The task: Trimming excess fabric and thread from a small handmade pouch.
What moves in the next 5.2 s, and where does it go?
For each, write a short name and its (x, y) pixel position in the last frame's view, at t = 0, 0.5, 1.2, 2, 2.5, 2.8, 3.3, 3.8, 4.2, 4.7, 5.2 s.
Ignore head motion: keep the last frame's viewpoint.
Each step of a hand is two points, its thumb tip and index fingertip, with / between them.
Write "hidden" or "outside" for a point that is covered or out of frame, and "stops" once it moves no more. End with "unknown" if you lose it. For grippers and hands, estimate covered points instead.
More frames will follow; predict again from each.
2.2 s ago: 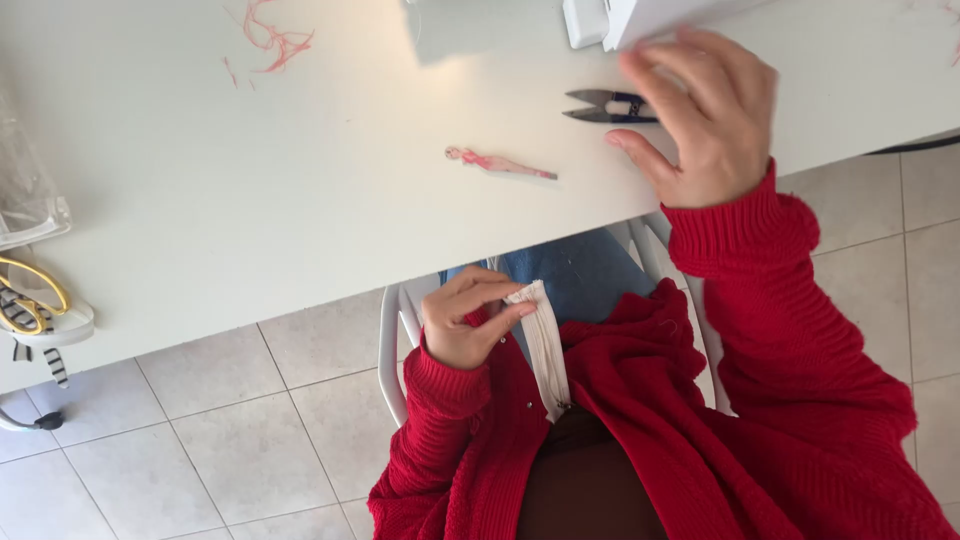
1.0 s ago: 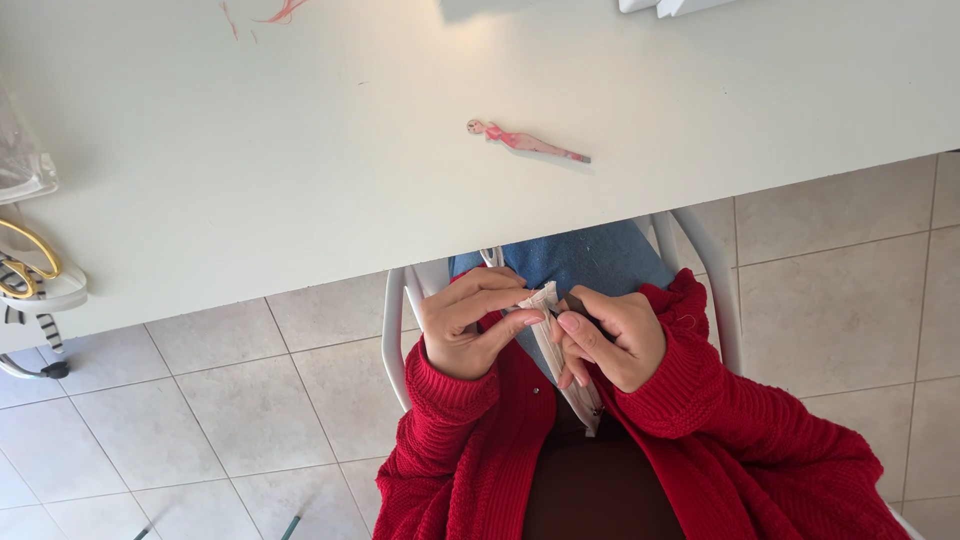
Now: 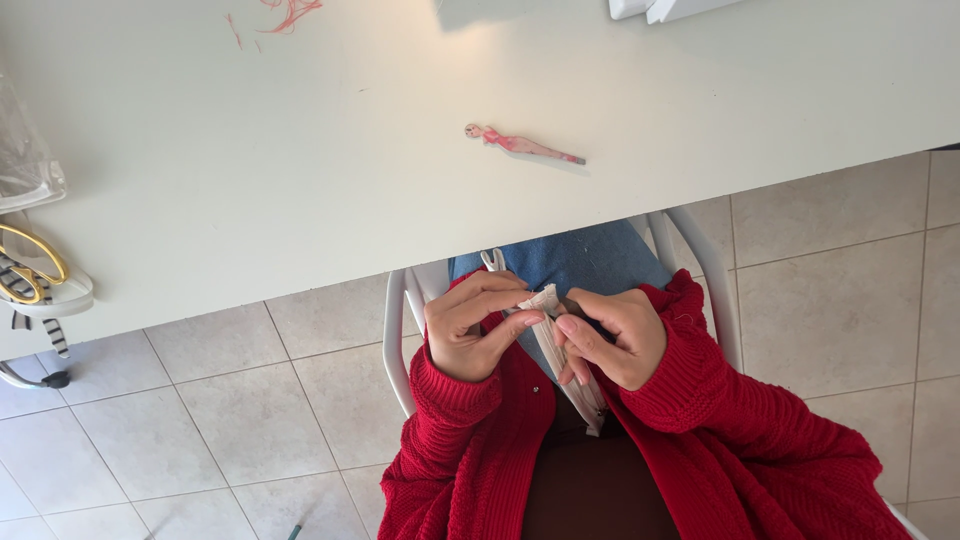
blue thread snips with striped ribbon: (585, 320) (585, 316) (593, 319) (584, 319) (587, 316) (587, 316) (582, 310) (571, 299) (611, 300) (561, 292) (658, 152)
right hand: (562, 322)/(563, 351) (563, 317)/(566, 352) (573, 317)/(567, 345) (558, 321)/(566, 354) (560, 315)/(566, 350) (562, 315)/(565, 348) (565, 312)/(564, 341) (555, 294)/(566, 320) (575, 296)/(575, 297) (543, 286)/(546, 278) (635, 127)/(639, 76)

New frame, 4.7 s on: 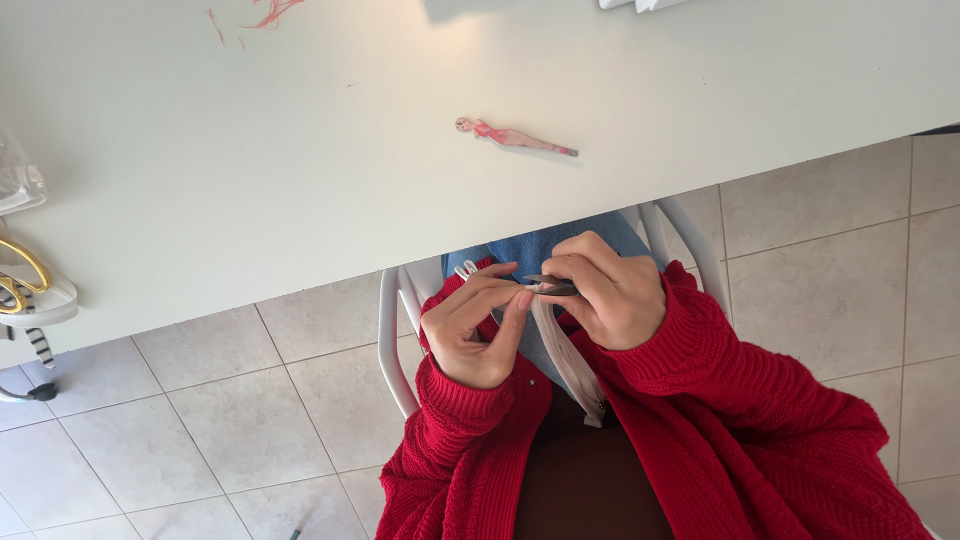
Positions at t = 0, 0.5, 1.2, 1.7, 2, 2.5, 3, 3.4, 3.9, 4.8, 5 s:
blue thread snips with striped ribbon: (558, 287) (652, 143) (580, 322) (580, 315) (578, 313) stops
right hand: (540, 281)/(542, 273) (628, 119)/(631, 66) (563, 313)/(546, 342) (562, 310)/(561, 346) (563, 308)/(556, 344) stops

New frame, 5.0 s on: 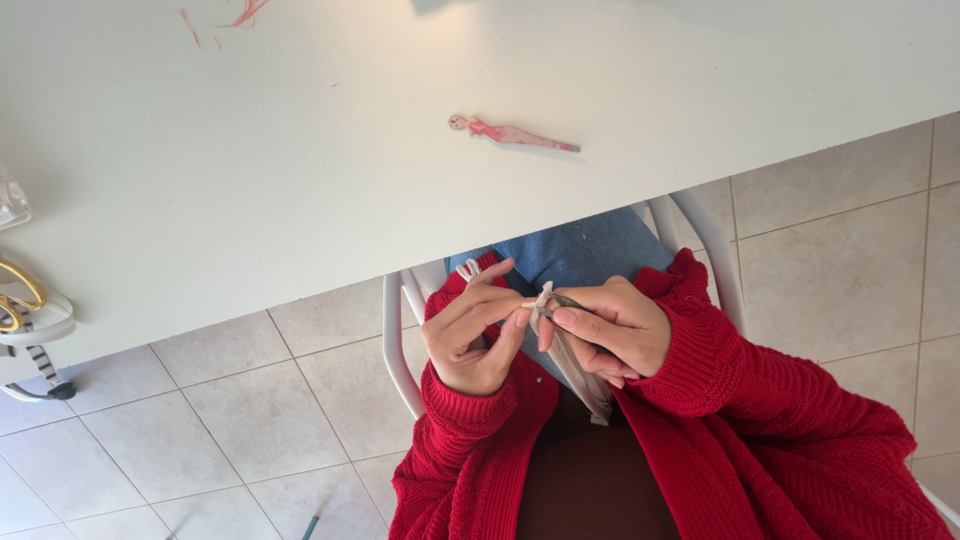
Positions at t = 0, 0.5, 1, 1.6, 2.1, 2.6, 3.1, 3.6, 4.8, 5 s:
small cream zippered pouch: (564, 357) (564, 359) (562, 359) (564, 359) (566, 357) (569, 359) (562, 366) (534, 358) (549, 360) (556, 362)
blue thread snips with striped ribbon: (578, 309) (575, 312) (574, 313) (575, 311) (633, 294) (576, 301) (676, 109) (691, 96) stops
left hand: (524, 308)/(528, 304) (523, 309)/(528, 307) (524, 309)/(529, 306) (525, 308)/(530, 307) (526, 310)/(531, 308) (531, 311)/(534, 312) (521, 318)/(523, 317) (487, 312)/(482, 302) (510, 309)/(501, 300) (521, 310)/(511, 301)
right hand: (563, 310)/(551, 346) (560, 309)/(556, 349) (559, 311)/(556, 353) (559, 309)/(552, 347) (589, 296)/(580, 298) (549, 295)/(547, 288) (631, 105)/(663, 47) (554, 258)/(561, 267) (637, 93)/(651, 109) (527, 35)/(496, 34)

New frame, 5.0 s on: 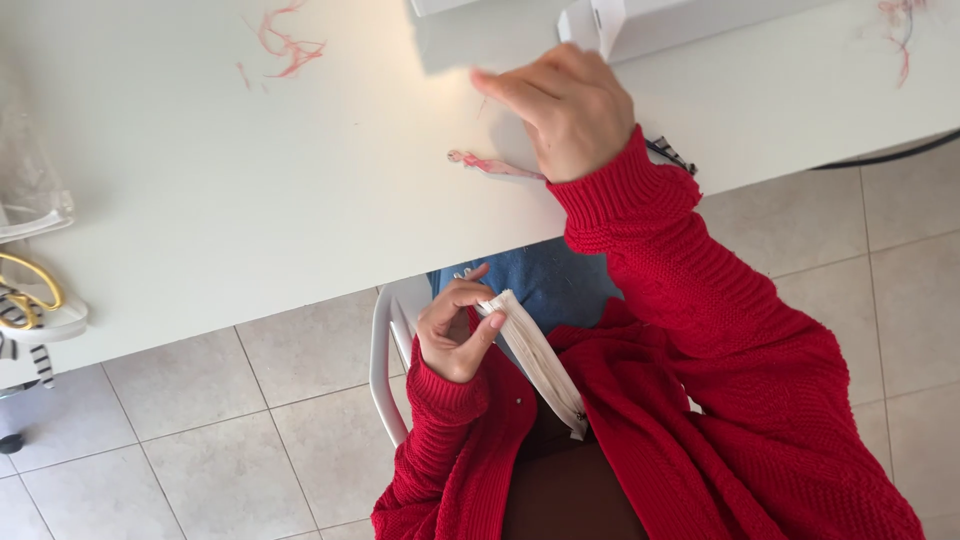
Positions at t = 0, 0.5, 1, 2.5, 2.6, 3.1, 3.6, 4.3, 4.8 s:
pink lady-shaped tweezers: (499, 166) (501, 164) (582, 283) (587, 293) (603, 280) (577, 289) (572, 322) (645, 234) (567, 319)
right hand: (507, 78)/(484, 74) (512, 152)/(516, 153) (542, 293)/(543, 281) (541, 288)/(552, 290) (556, 271)/(569, 275) (542, 306)/(543, 294) (535, 302)/(530, 307) (585, 206)/(598, 194) (525, 308)/(533, 304)

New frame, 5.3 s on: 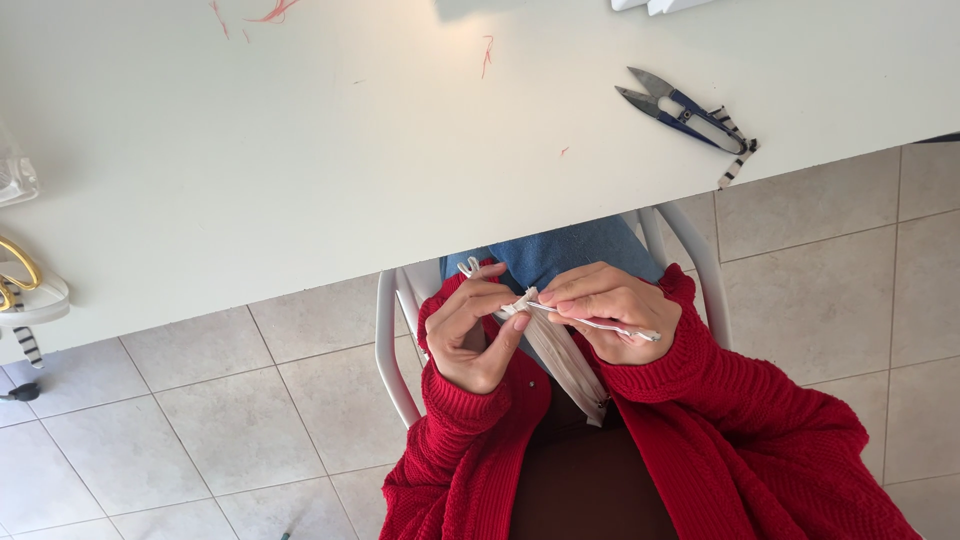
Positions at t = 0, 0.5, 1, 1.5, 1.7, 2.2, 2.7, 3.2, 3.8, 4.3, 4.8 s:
pink lady-shaped tweezers: (594, 321) (645, 209) (593, 340) (592, 340) (596, 338) (595, 338) (602, 329) (599, 331) (616, 311) (499, 165) (515, 164)
right hand: (549, 304)/(560, 306) (599, 192)/(606, 184) (554, 336)/(558, 323) (564, 335)/(561, 327) (563, 333)/(559, 322) (566, 330)/(563, 328) (558, 318)/(556, 314) (561, 331)/(562, 321) (573, 291)/(581, 292) (534, 150)/(510, 147) (695, 107)/(685, 119)

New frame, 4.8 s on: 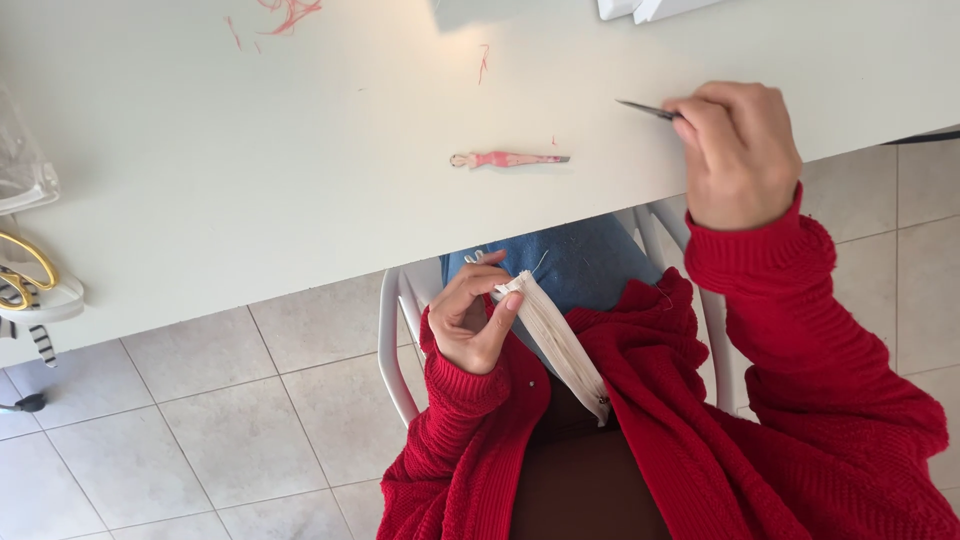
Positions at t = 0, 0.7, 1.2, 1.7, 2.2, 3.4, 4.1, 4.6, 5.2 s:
blue thread snips with striped ribbon: (670, 116) (567, 279) (561, 281) (557, 280) (594, 269) (587, 298) (587, 300) (584, 304) (583, 310)
right hand: (684, 97)/(674, 108) (560, 290)/(570, 272) (552, 289)/(563, 273) (549, 286)/(568, 272) (584, 263)/(565, 259) (566, 290)/(587, 330) (562, 292)/(583, 330) (573, 298)/(558, 324) (566, 307)/(572, 336)

